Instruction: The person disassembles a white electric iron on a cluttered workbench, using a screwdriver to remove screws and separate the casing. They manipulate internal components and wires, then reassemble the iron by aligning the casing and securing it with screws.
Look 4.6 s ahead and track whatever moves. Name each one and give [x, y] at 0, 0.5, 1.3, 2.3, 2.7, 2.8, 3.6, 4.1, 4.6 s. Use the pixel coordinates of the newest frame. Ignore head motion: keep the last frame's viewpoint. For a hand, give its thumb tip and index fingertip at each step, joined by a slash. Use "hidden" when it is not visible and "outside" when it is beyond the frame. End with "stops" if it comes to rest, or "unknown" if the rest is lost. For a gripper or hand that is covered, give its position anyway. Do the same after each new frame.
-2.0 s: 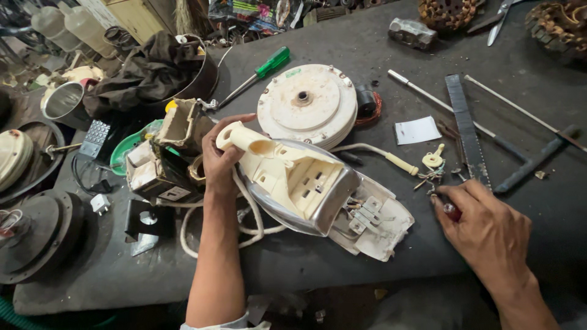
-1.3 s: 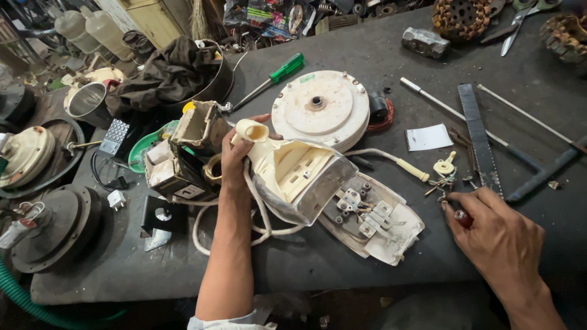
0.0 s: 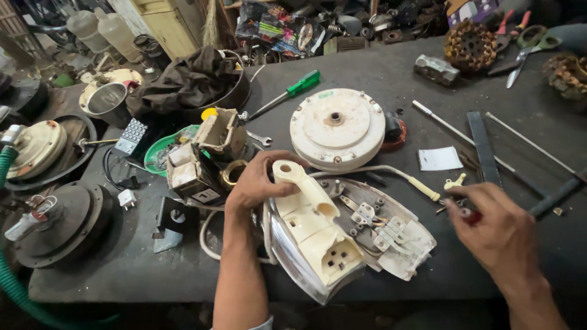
cream iron casing with handle: [312, 231] [308, 230] [300, 228] [291, 230] [291, 231] [292, 230] [285, 228] [277, 233] [279, 235]
red-capped tester screwdriver: [468, 215] [374, 179] [323, 171] [284, 172] [398, 162] [408, 162] stops
small cream plastic thermostat knob: [454, 184] [454, 184] [454, 184] [454, 184] [454, 184] [454, 184] [454, 179] [417, 157] [332, 165]
left hand: [291, 192]/[305, 168] [291, 194]/[308, 157] [285, 192]/[301, 141] [277, 195]/[296, 145] [279, 198]/[295, 147] [279, 197]/[296, 146] [268, 196]/[284, 135] [272, 178]/[286, 132] [282, 181]/[300, 137]
right hand: [446, 204]/[453, 192] [382, 185]/[385, 175] [342, 181]/[344, 166] [343, 178]/[344, 160] [444, 165]/[443, 145] [454, 164]/[454, 147] [458, 180]/[462, 166] [429, 159]/[430, 132] [342, 167]/[334, 144]

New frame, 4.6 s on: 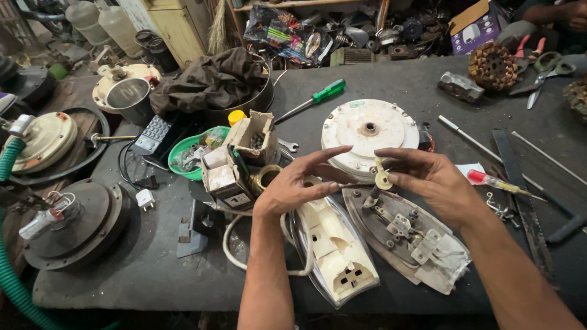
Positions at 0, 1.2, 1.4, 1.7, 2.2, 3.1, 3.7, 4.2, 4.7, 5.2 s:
small cream plastic thermostat knob: [382, 178] [376, 185] [376, 186] [376, 185] [375, 185] [386, 175] [376, 187] [372, 189] [378, 189] [378, 189]
white power cord with cream sleeve: [229, 252] [229, 252] [229, 252] [229, 252] [229, 252] [229, 252] [229, 252] [229, 252] [450, 195] [483, 205]
left hand: [337, 192]/[349, 147] [340, 194]/[352, 150] [340, 193]/[353, 151] [340, 194]/[351, 152] [339, 193]/[352, 150] [341, 193]/[355, 150] [341, 194]/[354, 151] [342, 193]/[354, 151] [343, 179]/[347, 150] [340, 176]/[343, 160]
right hand: [389, 180]/[378, 156] [387, 194]/[374, 180] [387, 192]/[372, 179] [387, 191]/[371, 180] [388, 189]/[370, 180] [400, 189]/[389, 166] [386, 200]/[375, 178] [384, 197]/[373, 180] [457, 215]/[451, 196] [488, 222]/[485, 208]

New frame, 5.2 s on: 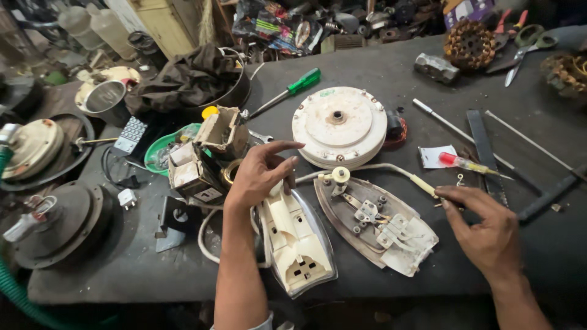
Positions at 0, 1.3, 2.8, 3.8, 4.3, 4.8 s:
cream iron casing with handle: [292, 237] [280, 208] [273, 192] stops
white power cord with cream sleeve: [424, 185] [425, 176] [398, 221] stops
left hand: [298, 164]/[303, 148] [273, 134]/[278, 125] [382, 228]/[377, 212] [379, 226]/[381, 208] [381, 230]/[400, 202] [380, 230]/[392, 210]
right hand: [446, 203]/[443, 189] [437, 187]/[440, 167] [484, 195]/[475, 186] [449, 236]/[444, 217] [448, 224]/[450, 211] [445, 228]/[440, 218]

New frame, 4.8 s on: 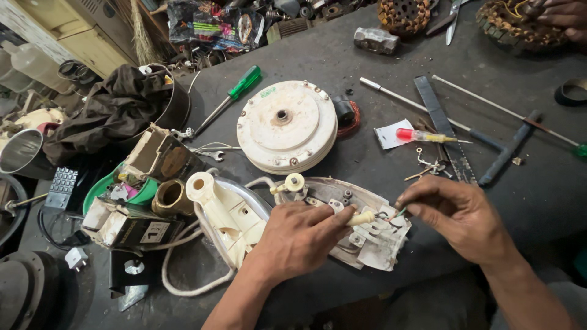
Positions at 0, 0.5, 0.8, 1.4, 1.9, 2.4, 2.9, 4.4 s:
white power cord with cream sleeve: [361, 218] [353, 216] [351, 219] [350, 217] [351, 221] [352, 223] [350, 220] [348, 220]
left hand: [346, 233]/[352, 209] [340, 231]/[346, 213] [338, 233]/[346, 215] stops
right hand: [414, 213]/[406, 203] [435, 194]/[426, 171] [483, 162]/[478, 151] [418, 185]/[424, 175] [429, 198]/[424, 184] [402, 242]/[406, 228] [392, 247]/[403, 237] [390, 246]/[396, 232]

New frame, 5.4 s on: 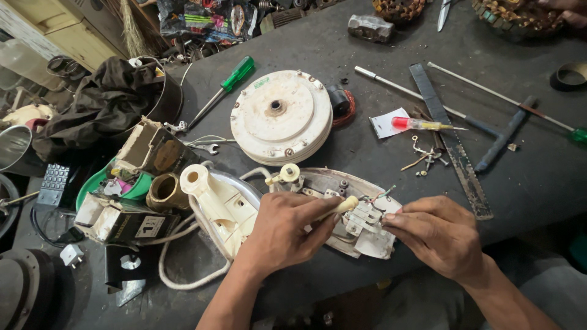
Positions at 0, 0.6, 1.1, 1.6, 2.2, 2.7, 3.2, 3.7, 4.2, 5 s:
white power cord with cream sleeve: [346, 205] [346, 204] [346, 202] [347, 202] [346, 202] [346, 202] [352, 208] [353, 218] [352, 217] [348, 216]
left hand: [334, 217]/[341, 202] [335, 218]/[339, 198] [335, 218]/[340, 197] [333, 217]/[341, 196] [332, 216]/[342, 194] [333, 216]/[344, 194] [335, 223]/[347, 203] [335, 229]/[349, 212] [334, 229]/[347, 212] [331, 228]/[342, 212]
right hand: [386, 230]/[391, 218] [386, 231]/[391, 223] [397, 224]/[406, 213] [409, 212]/[410, 200] [396, 218]/[406, 189] [389, 218]/[403, 188] [390, 225]/[399, 194] [396, 231]/[395, 192] [391, 232]/[394, 195] [392, 230]/[399, 208]

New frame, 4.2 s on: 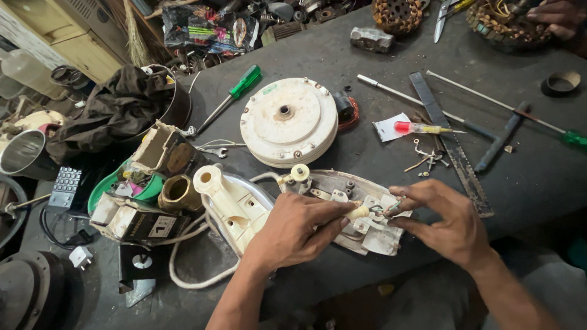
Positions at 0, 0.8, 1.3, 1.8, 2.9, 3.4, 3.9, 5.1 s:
right hand: [395, 227]/[397, 191] [395, 226]/[402, 204] [393, 226]/[400, 211] [392, 224]/[401, 208] [393, 224]/[401, 210] [392, 225]/[394, 219] stops

